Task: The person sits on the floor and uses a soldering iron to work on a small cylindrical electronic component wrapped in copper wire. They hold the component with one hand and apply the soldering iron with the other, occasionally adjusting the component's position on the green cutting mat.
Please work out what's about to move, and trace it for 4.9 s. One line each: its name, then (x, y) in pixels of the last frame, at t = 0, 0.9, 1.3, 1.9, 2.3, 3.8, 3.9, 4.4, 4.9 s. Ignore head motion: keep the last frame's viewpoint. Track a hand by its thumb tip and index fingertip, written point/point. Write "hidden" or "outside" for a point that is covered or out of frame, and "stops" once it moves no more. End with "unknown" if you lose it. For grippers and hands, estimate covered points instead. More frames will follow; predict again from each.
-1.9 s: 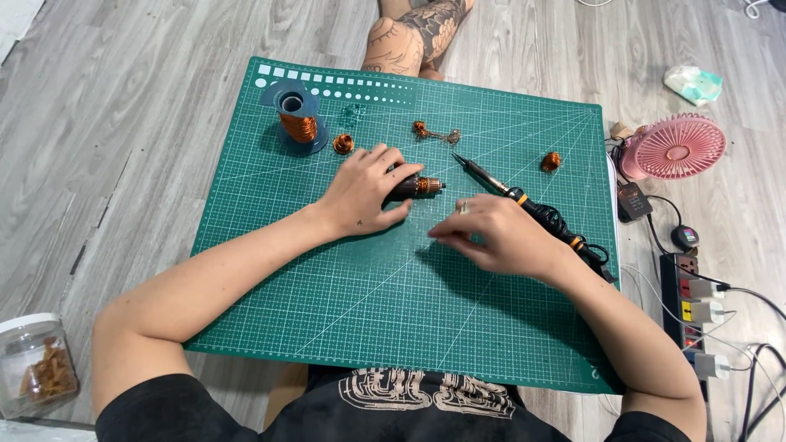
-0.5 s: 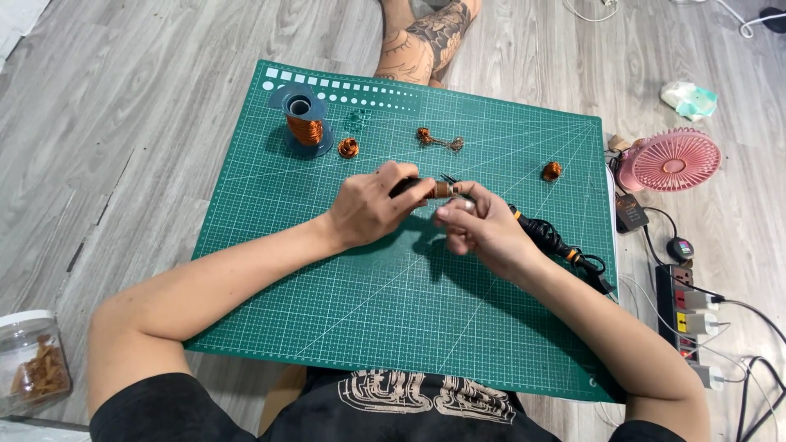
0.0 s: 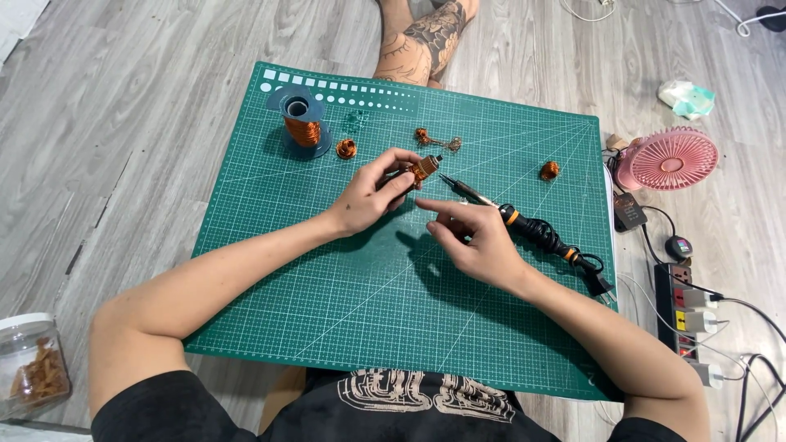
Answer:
copper-wound motor armature: (398, 179) (391, 186) (404, 222) (417, 230) (401, 193) (405, 199) (410, 204) (418, 219) (408, 200)
left hand: (409, 172)/(423, 161) (396, 161)/(411, 159) (423, 234)/(429, 214) (438, 249)/(441, 221) (427, 203)/(421, 175) (427, 205)/(429, 178) (433, 214)/(437, 188) (430, 230)/(440, 199) (427, 210)/(425, 185)
right hand: (433, 226)/(418, 203) (461, 208)/(437, 201) (460, 193)/(445, 178) (467, 190)/(456, 197) (452, 210)/(435, 215) (458, 205)/(445, 209) (461, 208)/(457, 215) (454, 210)/(456, 211) (457, 212)/(447, 211)

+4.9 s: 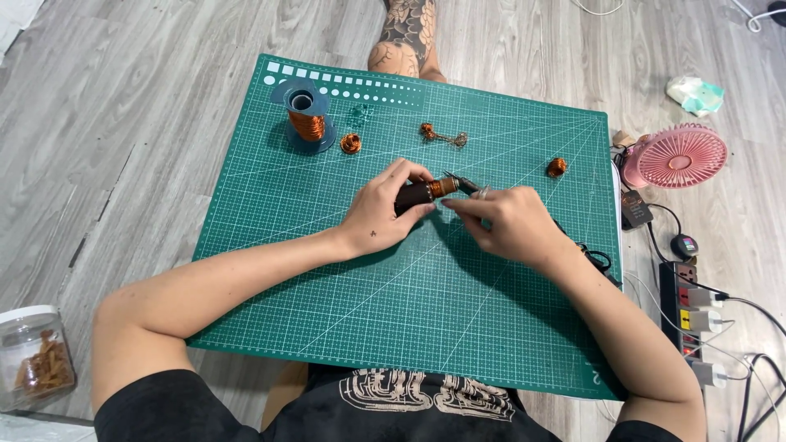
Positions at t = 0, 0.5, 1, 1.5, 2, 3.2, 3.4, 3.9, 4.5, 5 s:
copper-wound motor armature: (414, 195) (426, 224) (416, 199) (416, 198) (421, 223) (419, 222) (419, 233) (422, 226) (425, 225) (428, 226)
left hand: (433, 207)/(432, 181) (438, 234)/(444, 204) (438, 212)/(436, 187) (435, 209)/(432, 186) (442, 238)/(446, 219) (445, 248)/(445, 212) (440, 249)/(436, 228) (445, 238)/(444, 217) stops
right hand: (464, 209)/(453, 207) (461, 205)/(462, 206) (468, 207)/(459, 210) (451, 216)/(448, 220) (468, 201)/(471, 197) (459, 209)/(463, 204) (455, 216)/(459, 209) (457, 213)/(459, 195) (459, 219)/(457, 201) (461, 213)/(468, 198)

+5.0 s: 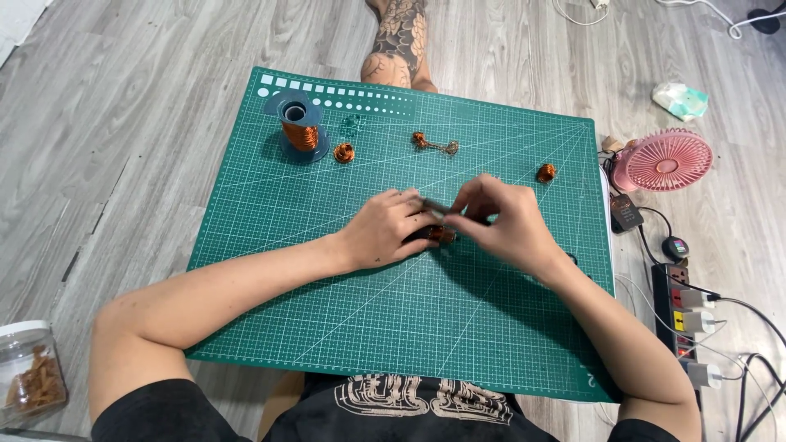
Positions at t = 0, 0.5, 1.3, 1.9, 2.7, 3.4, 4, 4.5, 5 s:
copper-wound motor armature: (420, 232) (414, 226) (412, 228) (406, 236) (409, 226) (406, 240) (402, 238) (403, 206) (401, 226)
soldering iron with bundled cord: (489, 221) (480, 231) (490, 204) (491, 226) (519, 207) (513, 192) (521, 186) (506, 211) (525, 180)
left hand: (440, 243)/(435, 223) (437, 236)/(425, 223) (443, 240)/(427, 226) (438, 218)/(437, 221) (434, 223)/(438, 222) (436, 221)/(441, 217) (421, 209)/(431, 210) (394, 181)/(413, 200) (418, 203)/(421, 212)
right hand: (452, 219)/(458, 204) (451, 229)/(442, 222) (460, 206)/(458, 187) (460, 239)/(456, 221) (490, 222)/(492, 207) (484, 193)/(483, 187) (502, 177)/(497, 171) (488, 220)/(485, 195) (507, 172)/(503, 161)

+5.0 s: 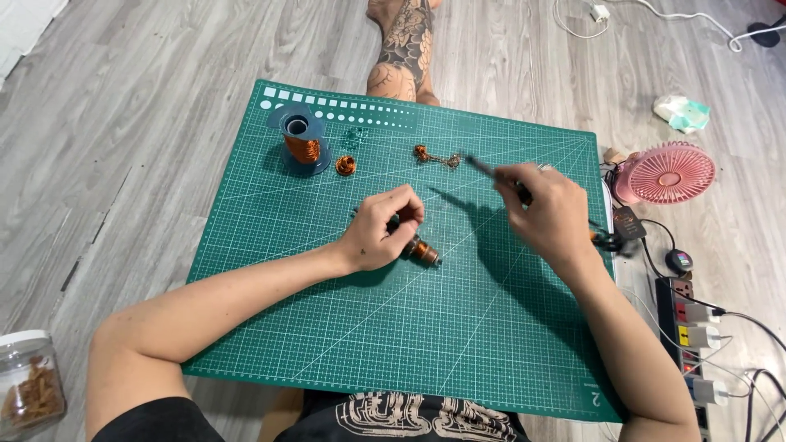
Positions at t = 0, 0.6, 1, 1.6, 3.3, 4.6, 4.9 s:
copper-wound motor armature: (400, 238) (395, 242) (387, 247) (388, 256) (357, 256) stops
soldering iron with bundled cord: (523, 193) (502, 225) (548, 200) (536, 185) (484, 204) (492, 203) (494, 205)
left hand: (418, 216)/(420, 224) (397, 180)/(399, 201) (398, 181)/(399, 199) (414, 204)/(403, 221) unknown
right hand: (505, 184)/(501, 174) (484, 225)/(475, 209) (501, 195)/(502, 183) (512, 173)/(525, 163) (464, 202)/(467, 193) (466, 201)/(465, 189) (469, 207)/(466, 189)

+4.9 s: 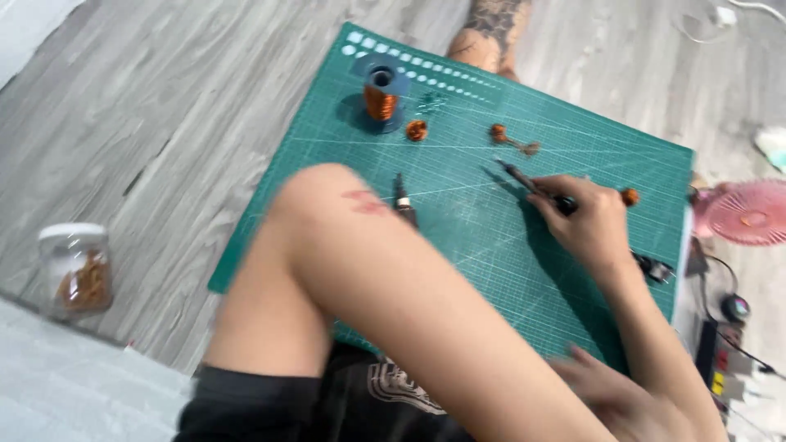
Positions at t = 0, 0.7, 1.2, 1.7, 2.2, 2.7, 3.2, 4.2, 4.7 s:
soldering iron with bundled cord: (564, 204) (575, 209) (596, 214) (587, 222) (578, 235) (592, 221) (567, 242) (556, 238) (571, 246)
right hand: (536, 200)/(536, 181) (550, 196)/(550, 183) (565, 189)/(556, 184) (562, 201)/(564, 190) (542, 228)/(544, 223) (567, 200)/(570, 188) (534, 232)/(540, 225) (526, 244)/(522, 240) (527, 233)/(526, 231)

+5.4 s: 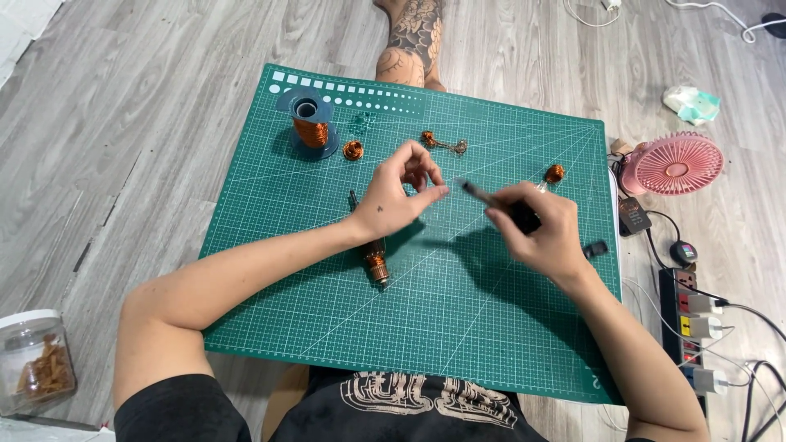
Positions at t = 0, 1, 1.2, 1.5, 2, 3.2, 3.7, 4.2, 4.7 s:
soldering iron with bundled cord: (522, 216) (528, 221) (510, 238) (505, 227) (520, 229) (506, 243) (514, 222) (524, 221) (507, 226)
left hand: (444, 190)/(431, 174) (446, 205)/(456, 188) (447, 198)/(459, 175) (437, 194)/(446, 171) (444, 194)/(456, 173) (421, 166)/(441, 152) (433, 197)/(452, 188) (441, 178)/(446, 180) (408, 161)/(431, 166)
right hand: (488, 209)/(489, 199) (493, 216)/(495, 204) (472, 237)/(469, 226) (479, 226)/(483, 209) (482, 231)/(487, 218) (476, 241)/(476, 239) (489, 216)/(504, 196) (492, 216)/(495, 207) (482, 224)/(473, 213)

